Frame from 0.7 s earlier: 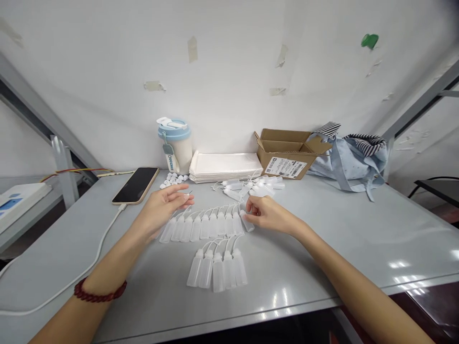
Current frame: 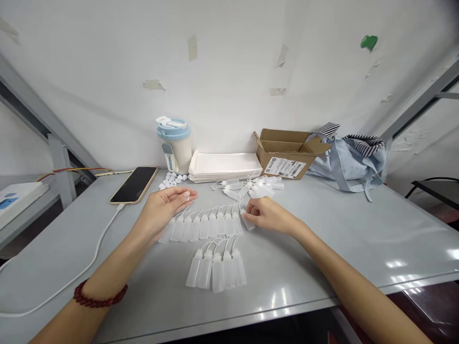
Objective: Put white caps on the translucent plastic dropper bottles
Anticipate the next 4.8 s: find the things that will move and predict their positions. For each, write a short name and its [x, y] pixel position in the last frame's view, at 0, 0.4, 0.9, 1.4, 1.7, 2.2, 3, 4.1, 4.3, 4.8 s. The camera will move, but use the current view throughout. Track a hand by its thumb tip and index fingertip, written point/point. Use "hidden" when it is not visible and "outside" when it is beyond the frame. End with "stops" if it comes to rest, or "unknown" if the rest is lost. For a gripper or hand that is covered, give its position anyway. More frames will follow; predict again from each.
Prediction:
translucent dropper bottle: [247, 220] [250, 219] [247, 203] [238, 209] [229, 219] [231, 217] [235, 218] [236, 220] [239, 219] [236, 222]
white needle-tip cap: [188, 198] [189, 201] [214, 207] [220, 209] [219, 210] [220, 213] [226, 216] [225, 220] [225, 220] [226, 224]
left hand: [193, 192]/[193, 192] [194, 192]/[195, 193] [210, 202]/[212, 205] [216, 206]/[219, 210] [214, 204]/[217, 208] [217, 209]/[217, 218] [224, 216]/[223, 218] [230, 224]/[231, 224] [228, 221]/[228, 225] [227, 228]/[229, 225]
right hand: [247, 216]/[250, 219] [248, 215]/[249, 215] [244, 206]/[243, 203] [238, 213]/[233, 206] [232, 221]/[221, 219] [232, 216]/[224, 217] [234, 212]/[230, 214] [230, 220]/[229, 215] [231, 222]/[232, 215] [233, 217]/[236, 220]

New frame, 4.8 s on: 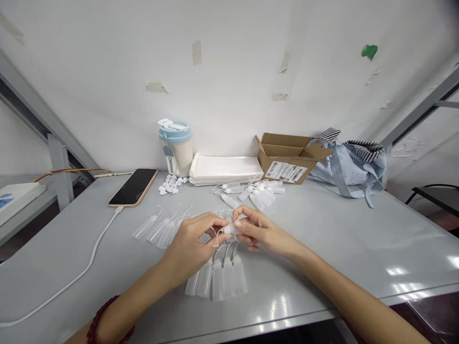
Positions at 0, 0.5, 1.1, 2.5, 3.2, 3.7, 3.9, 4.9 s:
translucent dropper bottle: [238, 228] [240, 228] [240, 228] [239, 220] [240, 223] [239, 221] [237, 224] [243, 204]
white needle-tip cap: [227, 229] [228, 228] [226, 230] [226, 228] [227, 230] [226, 226] [226, 230] [232, 202]
left hand: [228, 234]/[230, 231] [231, 227]/[230, 236] [231, 231]/[231, 239] [225, 231]/[228, 231] [228, 234]/[225, 247] [227, 229]/[230, 231] [227, 232]/[221, 250] [192, 203]/[199, 196]
right hand: [235, 223]/[238, 226] [237, 223]/[238, 224] [235, 228]/[237, 225] [239, 220]/[238, 217] [242, 225]/[242, 220] [241, 223]/[243, 219] [239, 220]/[239, 220] [243, 207]/[241, 202]

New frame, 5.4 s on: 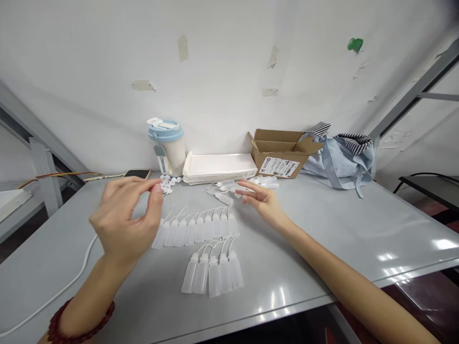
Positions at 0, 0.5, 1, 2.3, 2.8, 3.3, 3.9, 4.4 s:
translucent dropper bottle: [236, 272] [236, 272] [236, 272] [244, 284] [243, 283] [251, 269] [227, 237] [239, 249]
white needle-tip cap: hidden hidden hidden [164, 203] [167, 204] [170, 203] [207, 219] [193, 230]
left hand: [159, 188]/[164, 185] [153, 210]/[154, 210] [151, 196]/[156, 192] [166, 204]/[167, 203] [171, 204]/[170, 205] [175, 204]/[172, 205] [210, 218]/[203, 216] [207, 219]/[207, 219]
right hand: [243, 199]/[237, 184] [240, 200]/[240, 202] [238, 222]/[248, 233] [248, 282]/[269, 276] [245, 278]/[266, 280] [243, 272]/[265, 273] [222, 242]/[228, 247] [236, 265]/[231, 253]

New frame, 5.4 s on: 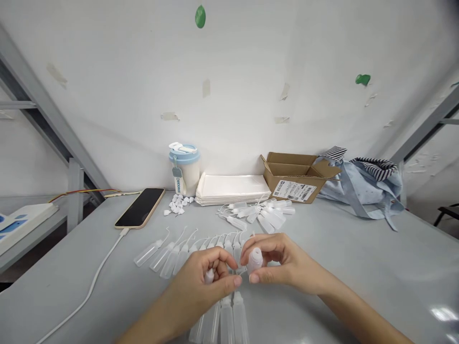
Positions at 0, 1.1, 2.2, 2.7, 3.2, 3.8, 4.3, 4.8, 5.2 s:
translucent dropper bottle: [255, 261] [242, 269] [241, 266] [238, 277] [240, 280] [240, 276] [244, 265] [247, 267] [248, 268]
white needle-tip cap: [209, 275] hidden [217, 245] [220, 254] [227, 266] [231, 268] [229, 261] [233, 266] [233, 267]
left hand: [242, 275]/[236, 275] [224, 258]/[227, 262] [212, 253]/[220, 244] [231, 252]/[228, 251] [234, 268]/[238, 233] [230, 250]/[233, 234] [233, 260]/[234, 270] [235, 270]/[237, 272] [239, 271]/[242, 273]
right hand: [247, 282]/[242, 273] [236, 284]/[234, 288] [236, 277]/[230, 259] [236, 282]/[224, 272] [238, 282]/[224, 276] [238, 276]/[228, 265] [239, 269]/[233, 257] [243, 254]/[239, 268] [242, 252]/[239, 257]

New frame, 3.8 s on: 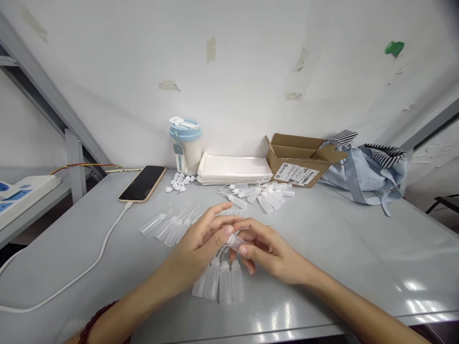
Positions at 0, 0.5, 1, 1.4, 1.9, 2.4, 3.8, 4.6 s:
translucent dropper bottle: [240, 246] [245, 237] [247, 239] [248, 240] [245, 228] [242, 229] [245, 224] [246, 227]
white needle-tip cap: [232, 239] [230, 233] [234, 237] [234, 238] [230, 228] [230, 230] [230, 225] [231, 229]
left hand: [232, 223]/[235, 210] [234, 232]/[234, 241] [235, 241]/[237, 242] [239, 241]/[242, 244] [234, 227]/[232, 241] [237, 233]/[236, 235] [232, 223]/[224, 254] [235, 228]/[227, 256]
right hand: [239, 245]/[229, 237] [239, 240]/[234, 230] [244, 227]/[240, 239] [243, 225]/[239, 230] [246, 229]/[242, 222] [244, 223]/[244, 228] [248, 224]/[242, 226] [247, 225]/[244, 232]

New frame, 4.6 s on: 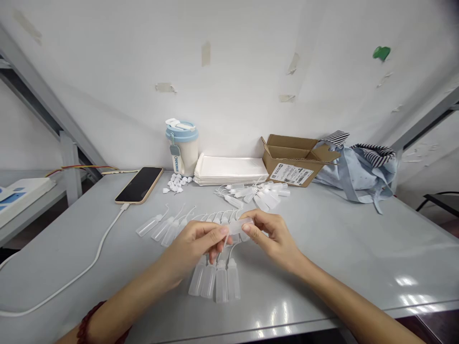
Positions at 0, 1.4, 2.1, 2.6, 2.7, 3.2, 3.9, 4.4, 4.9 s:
translucent dropper bottle: [241, 226] [243, 217] [238, 228] [241, 229] [241, 230] [238, 230] [261, 204] [249, 206] [249, 206]
white needle-tip cap: [227, 228] [231, 219] [226, 232] [228, 236] [229, 237] [227, 233] [255, 198] [241, 202] [241, 202]
left hand: [231, 227]/[222, 255] [237, 241]/[235, 255] [233, 239]/[231, 246] [230, 237]/[219, 259] [230, 238]/[219, 260] [226, 236]/[226, 234] [167, 192]/[174, 192] [164, 197]/[169, 198] [171, 196]/[169, 195]
right hand: [242, 224]/[239, 231] [249, 211]/[243, 216] [242, 221]/[243, 229] [242, 225]/[243, 228] [241, 225]/[245, 230] [240, 219]/[247, 230] [262, 193]/[264, 197] [256, 201]/[254, 202] [243, 224]/[254, 233]

